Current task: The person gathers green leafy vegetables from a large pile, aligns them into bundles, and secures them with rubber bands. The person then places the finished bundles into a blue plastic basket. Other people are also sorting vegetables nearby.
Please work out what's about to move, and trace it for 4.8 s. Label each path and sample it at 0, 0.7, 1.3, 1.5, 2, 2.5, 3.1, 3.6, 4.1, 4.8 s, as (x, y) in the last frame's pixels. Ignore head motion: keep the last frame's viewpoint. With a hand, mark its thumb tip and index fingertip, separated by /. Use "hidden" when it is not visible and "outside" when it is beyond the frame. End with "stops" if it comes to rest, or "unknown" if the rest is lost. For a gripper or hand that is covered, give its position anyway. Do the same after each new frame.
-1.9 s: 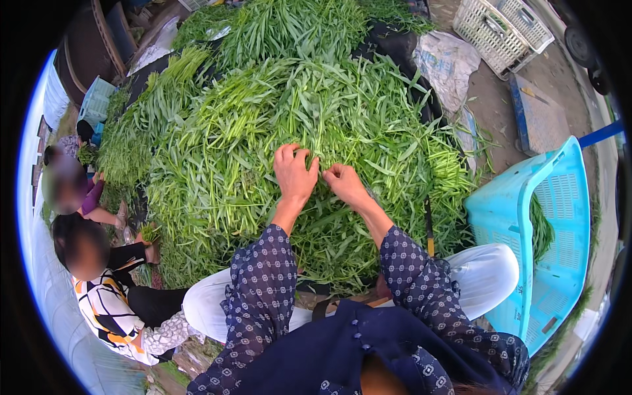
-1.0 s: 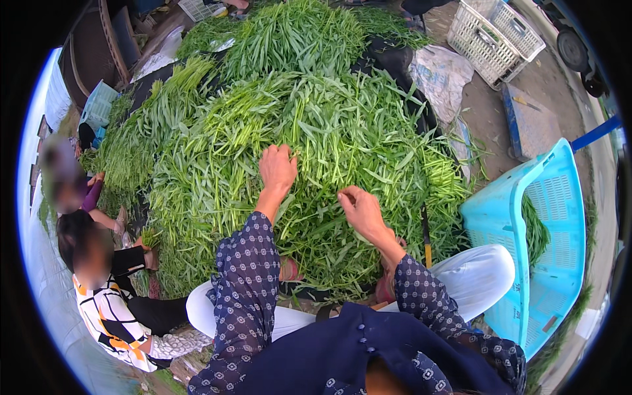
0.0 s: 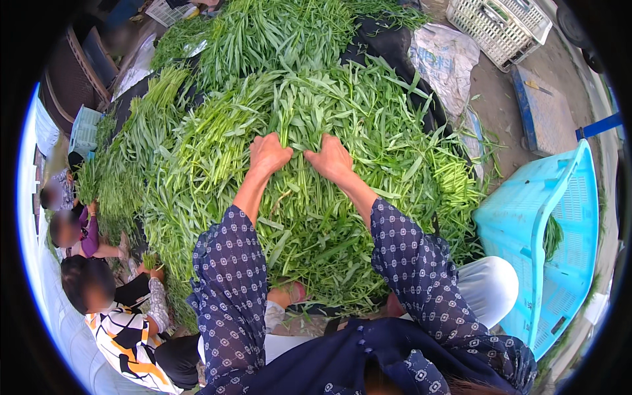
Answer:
bunch of water spinach: (304, 138) (302, 138) (304, 145) (302, 145) (302, 140) (304, 166) (308, 161) (306, 158) (352, 162) (367, 157)
left hand: (286, 149)/(274, 144) (282, 159)/(271, 149) (290, 151)/(276, 152) (294, 151)/(283, 152) (295, 142)/(296, 142) (280, 170)/(276, 162) (280, 168)/(275, 164) (302, 179)/(301, 164) (267, 163)/(277, 163) (290, 124)/(284, 121)
right hand: (305, 153)/(325, 146) (312, 131)/(315, 133) (319, 148)/(320, 147) (311, 147)/(315, 147) (307, 133)/(303, 133) (334, 155)/(335, 156) (319, 155)/(323, 150) (297, 157)/(312, 149) (355, 142)/(345, 145) (374, 164)/(362, 150)

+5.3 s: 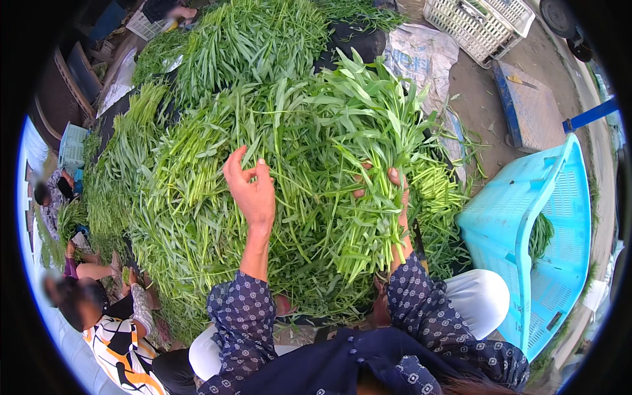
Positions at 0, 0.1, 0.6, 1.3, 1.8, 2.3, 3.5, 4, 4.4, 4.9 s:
bunch of water spinach: (373, 168) (366, 173) (384, 218) (420, 225) (317, 250) (310, 253) (308, 256) (294, 254) stops
left hand: (260, 161)/(244, 147) (301, 178)/(293, 165) (320, 238)/(316, 251) (301, 296)/(302, 288) (310, 269)/(296, 252) (315, 263)/(305, 247) (302, 268)/(295, 251) (288, 264)/(289, 253) (287, 261)/(276, 247) (291, 266)/(283, 253)
right hand: (392, 170)/(363, 165) (384, 175)/(352, 172) (399, 228)/(365, 218) (416, 250)/(404, 210) (340, 236)/(335, 228) (333, 236)/(317, 236) (322, 255)/(318, 247) (321, 251)/(317, 245) (307, 260)/(306, 247) (302, 269)/(302, 256)

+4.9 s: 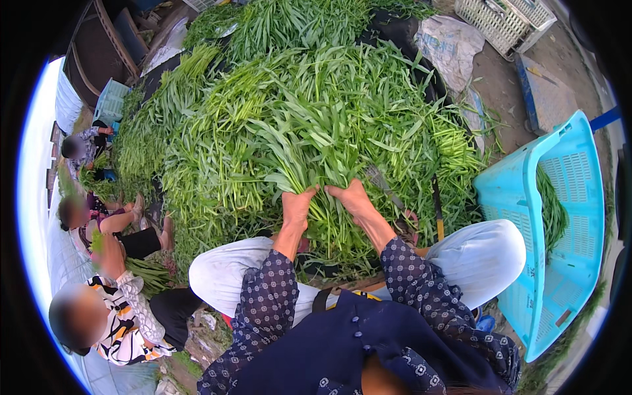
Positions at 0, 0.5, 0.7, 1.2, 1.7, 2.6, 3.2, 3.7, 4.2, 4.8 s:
bunch of water spinach: (318, 178) (317, 178) (315, 178) (315, 182) (315, 181) (312, 185) (228, 190) (300, 172) (308, 174) (314, 184)
left hand: (317, 186)/(311, 175) (306, 186)/(300, 174) (307, 185)/(302, 174) (315, 187)/(310, 176) (318, 189)/(312, 178) (316, 188)/(311, 182) (234, 172)/(237, 171) (301, 168)/(300, 169) (306, 181)/(301, 170) (313, 184)/(313, 179)
right hand: (326, 188)/(328, 180) (333, 183)/(332, 176) (328, 189)/(329, 179) (322, 189)/(327, 174) (321, 189)/(328, 173) (317, 187)/(329, 169) (337, 176)/(341, 164) (329, 178)/(329, 174) (324, 175)/(327, 176) (316, 191)/(315, 183)

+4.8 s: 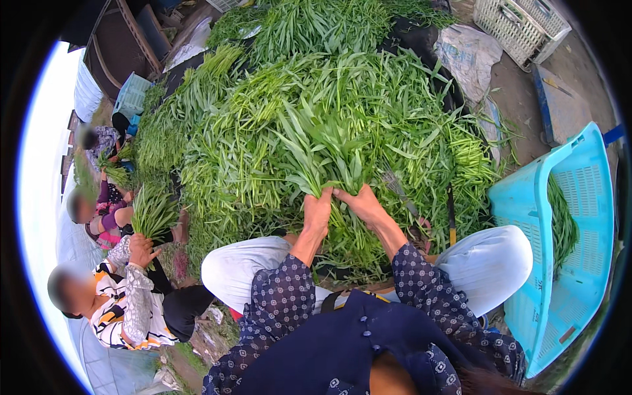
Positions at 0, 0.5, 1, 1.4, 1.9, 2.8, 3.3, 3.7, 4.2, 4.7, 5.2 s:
bunch of water spinach: (331, 183) (336, 197) (355, 204) (377, 209) (380, 205) (295, 223) (256, 237) (249, 268) (260, 263) (225, 257) (221, 264)
metal wire leaf comb: (399, 192) (399, 192) hidden hidden hidden (397, 183) (484, 153) (357, 269) (367, 245) (390, 231) (376, 227)
left hand: (329, 182)/(330, 178) (329, 195)/(345, 188) (357, 224)/(349, 145) (364, 244)/(355, 175) (355, 241)/(358, 227) (287, 244)/(298, 238) (250, 263)/(257, 236) (249, 272)/(254, 261) (258, 275)/(263, 273) (222, 268)/(229, 257) (219, 281)/(227, 258)
right hand: (332, 189)/(332, 181) (330, 219)/(335, 179) (365, 210)/(348, 195) (372, 225)/(366, 190) (380, 219)/(365, 191) (411, 212)/(413, 208) (487, 167)/(493, 170) (395, 244)/(409, 230) (386, 240)/(395, 236) (399, 229)/(410, 231) (387, 227)/(396, 230)

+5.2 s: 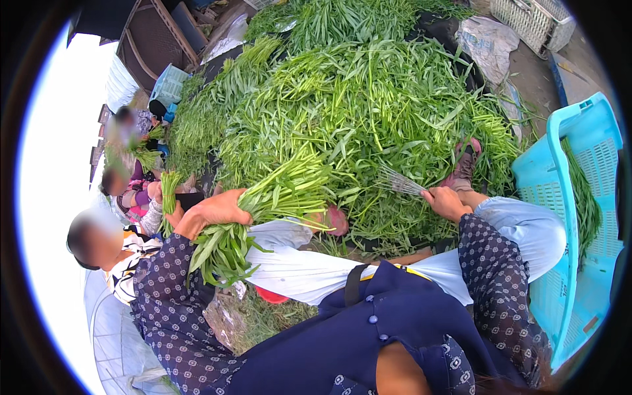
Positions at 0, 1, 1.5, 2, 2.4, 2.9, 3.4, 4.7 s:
bunch of water spinach: (257, 205) (238, 177) (234, 181) (230, 181) (239, 167) (243, 165) (237, 157) (246, 169)
metal wire leaf comb: (406, 185) (394, 163) (394, 148) (379, 140) (409, 160) (423, 155) (410, 147) (344, 161)
left hand: (252, 220)/(262, 202) (227, 182)/(233, 161) (213, 179)/(223, 159) (211, 177)/(223, 164) (206, 163)/(217, 141) (218, 157)/(228, 135) (214, 175)/(228, 139) (242, 183)/(252, 170)
right hand: (417, 192)/(425, 198) (407, 182)/(412, 191) (404, 170)/(414, 188) (398, 164)/(412, 186) (422, 177)/(430, 189) (428, 169)/(432, 180) (420, 169)/(424, 182) (379, 157)/(390, 160)

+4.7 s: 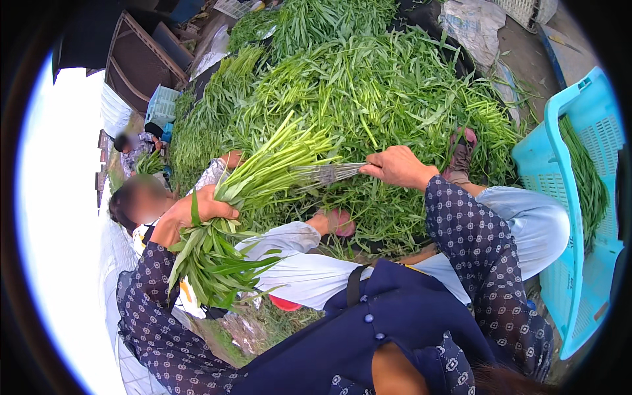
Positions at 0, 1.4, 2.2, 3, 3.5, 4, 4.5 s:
bunch of water spinach: (237, 197) (296, 180) (298, 193) (285, 189) (278, 188) (276, 193) (267, 183)
metal wire leaf comb: (336, 173) (465, 109) stops
left hand: (235, 213)/(244, 196) (297, 197)/(302, 194) (297, 220)/(305, 205) (274, 223)/(278, 209) (268, 222)/(275, 205) (258, 232)/(266, 212) (254, 214)/(260, 192)
right hand: (370, 166)/(383, 166) (358, 167)/(364, 159) (381, 114)/(385, 111) (365, 132)/(370, 128) (384, 133)/(383, 134) (374, 119)/(371, 129) (378, 139)/(382, 144)

